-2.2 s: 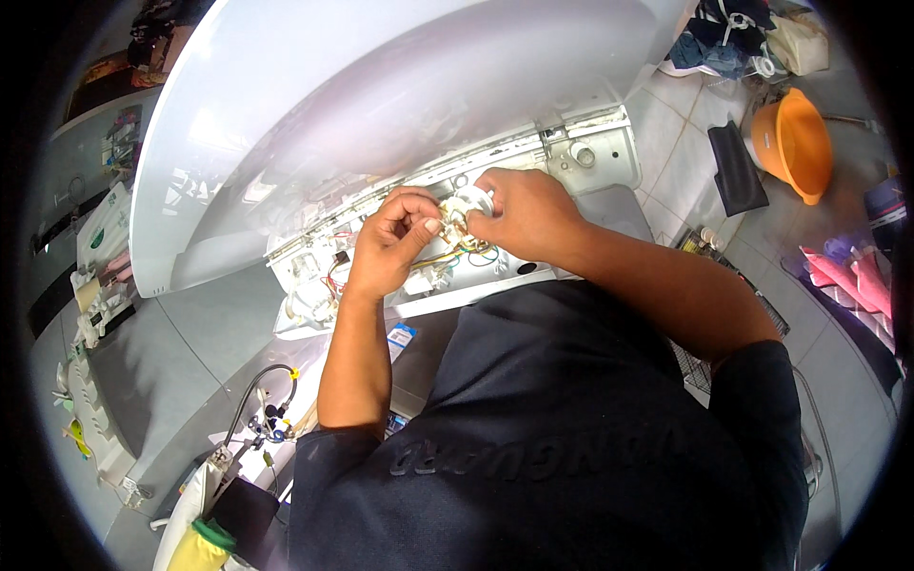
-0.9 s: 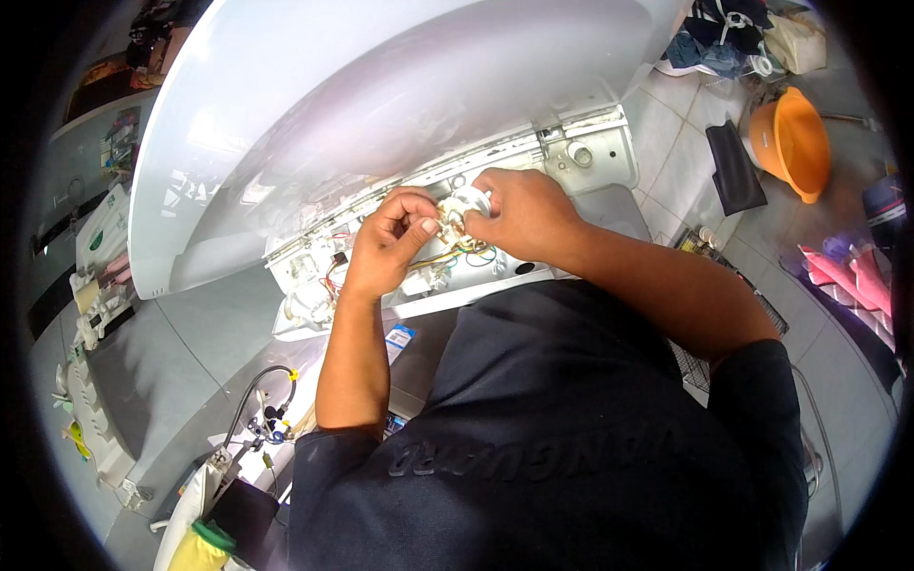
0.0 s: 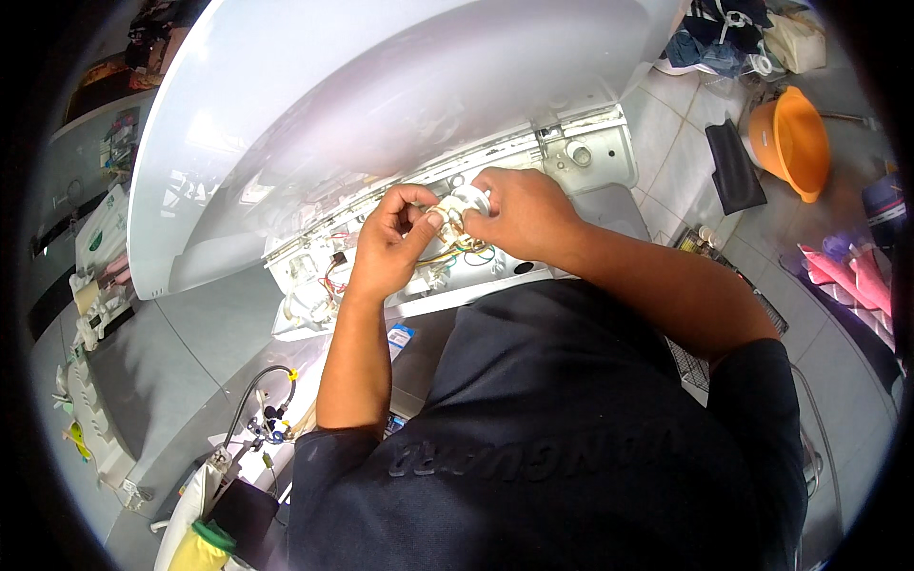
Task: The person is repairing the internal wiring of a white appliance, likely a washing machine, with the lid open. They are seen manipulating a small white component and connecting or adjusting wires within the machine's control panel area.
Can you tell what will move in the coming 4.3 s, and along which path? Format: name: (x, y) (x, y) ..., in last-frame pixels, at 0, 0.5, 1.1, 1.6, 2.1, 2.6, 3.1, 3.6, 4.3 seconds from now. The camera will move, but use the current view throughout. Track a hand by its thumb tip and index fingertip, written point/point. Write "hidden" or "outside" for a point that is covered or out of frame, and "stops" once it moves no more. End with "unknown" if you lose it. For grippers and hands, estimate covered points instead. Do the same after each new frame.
small white timer switch with wires: (460, 210) (463, 207) (465, 211) (475, 202) stops
left hand: (438, 218)/(433, 206) (443, 215)/(438, 210) (444, 238)/(431, 221) (470, 231)/(452, 217) (471, 222)/(455, 213) (470, 225)/(457, 219) (466, 228)/(461, 218) (462, 233)/(459, 226) (460, 228)/(462, 218)
right hand: (470, 217)/(481, 184) (474, 212)/(483, 184) (485, 201)/(499, 182) (495, 191)/(505, 179) (494, 185)/(500, 175) (494, 185)/(503, 174) (492, 185)/(500, 176) stops

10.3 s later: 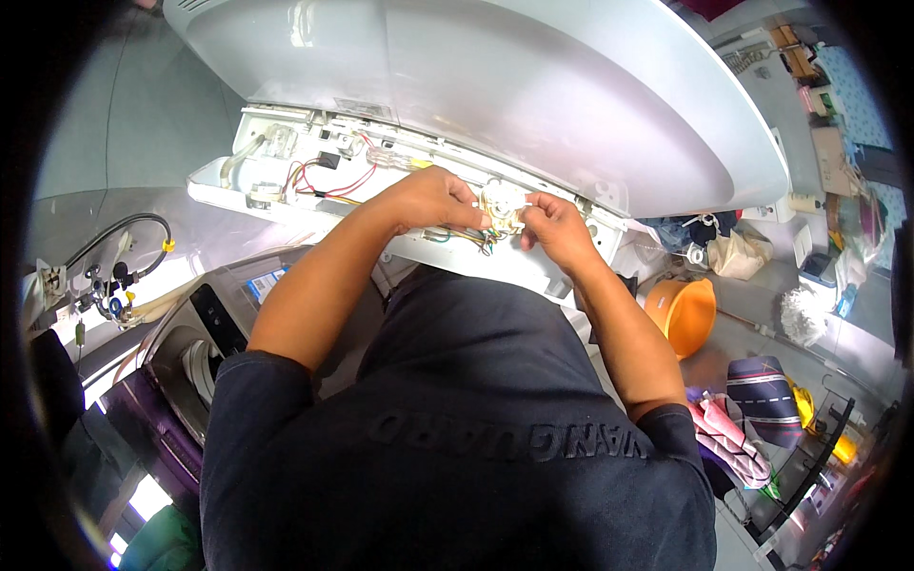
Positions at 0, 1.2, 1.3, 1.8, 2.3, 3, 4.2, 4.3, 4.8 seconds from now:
left hand: (487, 224)/(474, 216) (508, 222)/(494, 210) (507, 222)/(491, 209) (504, 224)/(496, 207) (499, 222)/(492, 208) (498, 203)/(493, 209) stops

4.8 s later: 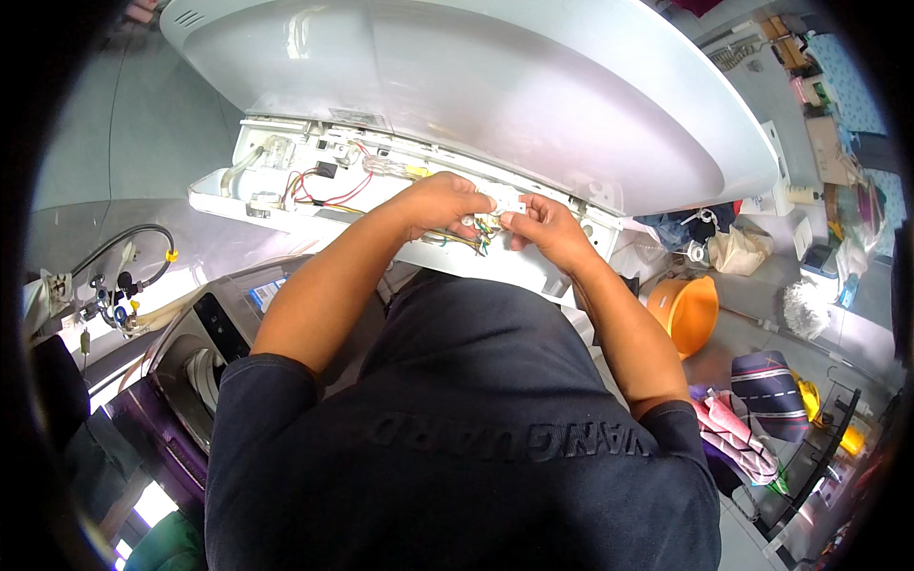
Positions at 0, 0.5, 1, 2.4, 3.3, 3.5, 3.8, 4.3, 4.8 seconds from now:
left hand: (496, 203)/(488, 213) (448, 203)/(460, 194) (447, 197)/(460, 188) (457, 187)/(468, 182) (468, 193)/(470, 188) (474, 194)/(479, 187) (464, 186)/(480, 178) (476, 201)/(473, 198) (481, 206)/(477, 202)

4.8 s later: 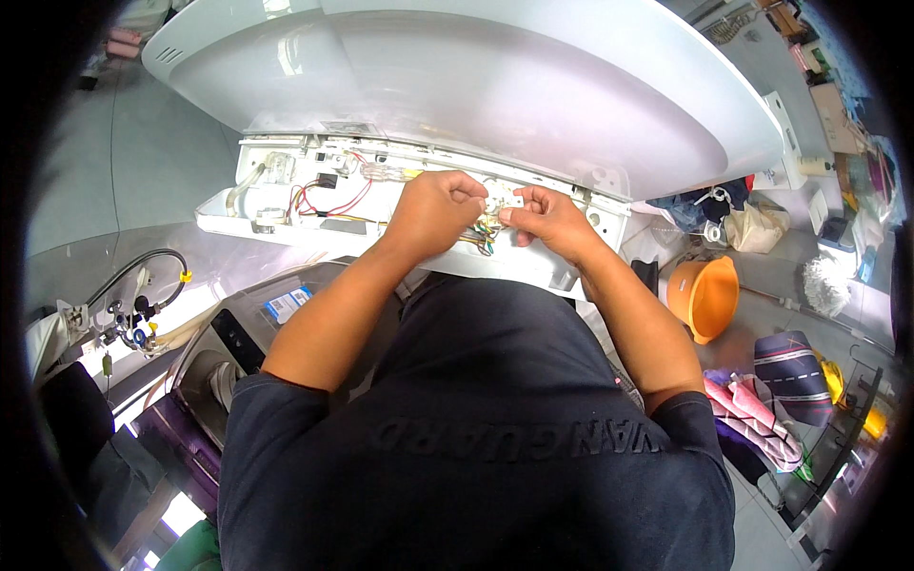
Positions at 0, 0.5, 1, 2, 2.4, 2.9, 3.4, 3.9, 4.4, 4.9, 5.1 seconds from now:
left hand: (482, 204)/(479, 199) (483, 199)/(481, 191) (479, 197)/(480, 190) (486, 203)/(486, 193) (485, 202)/(470, 174) (497, 215)/(495, 194) (496, 216)/(498, 198) (496, 218)/(500, 203) (495, 220)/(497, 204) (497, 216)/(498, 202) (495, 212)/(498, 201)

